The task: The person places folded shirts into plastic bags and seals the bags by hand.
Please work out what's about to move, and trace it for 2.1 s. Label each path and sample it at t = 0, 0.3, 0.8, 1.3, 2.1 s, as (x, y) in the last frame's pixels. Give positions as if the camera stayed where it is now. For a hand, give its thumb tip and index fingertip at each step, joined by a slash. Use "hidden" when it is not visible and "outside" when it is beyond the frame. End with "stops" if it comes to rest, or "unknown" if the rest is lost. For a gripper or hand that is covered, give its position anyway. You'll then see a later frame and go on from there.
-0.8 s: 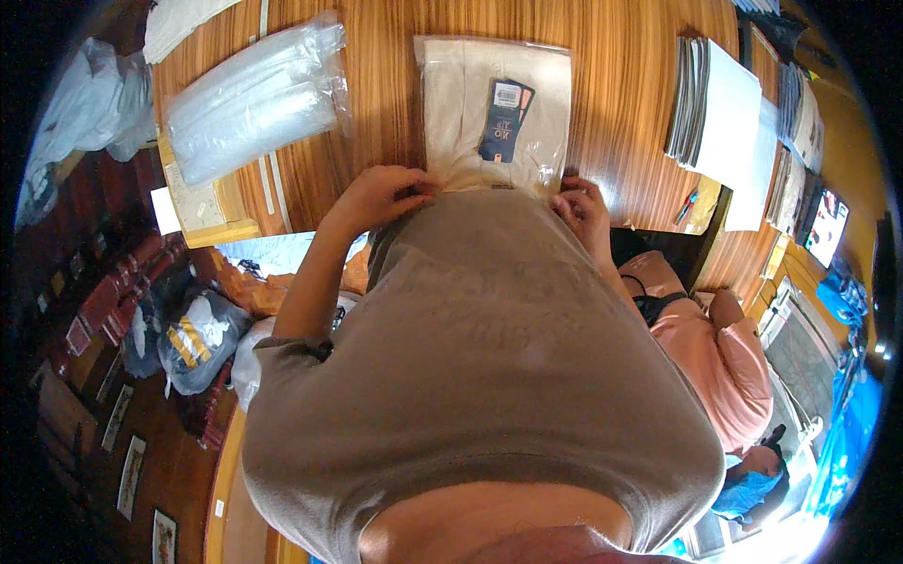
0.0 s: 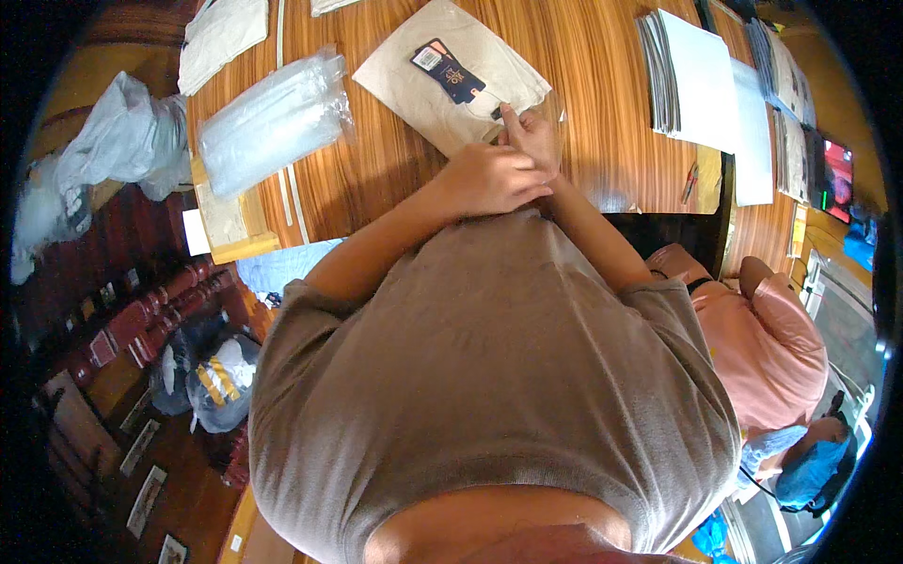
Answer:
folded beige shirt in clear plastic bag: (454, 82) (461, 87) (481, 137) (497, 117) (495, 53)
left hand: (534, 195)/(536, 169) (474, 213)/(482, 140) (484, 221)/(491, 210) (409, 23)/(434, 6) (551, 124)/(576, 108)
right hand: (505, 106)/(508, 140) (497, 120)/(509, 138) (530, 200)/(526, 217) (579, 88)/(581, 75) (562, 156)/(569, 138)

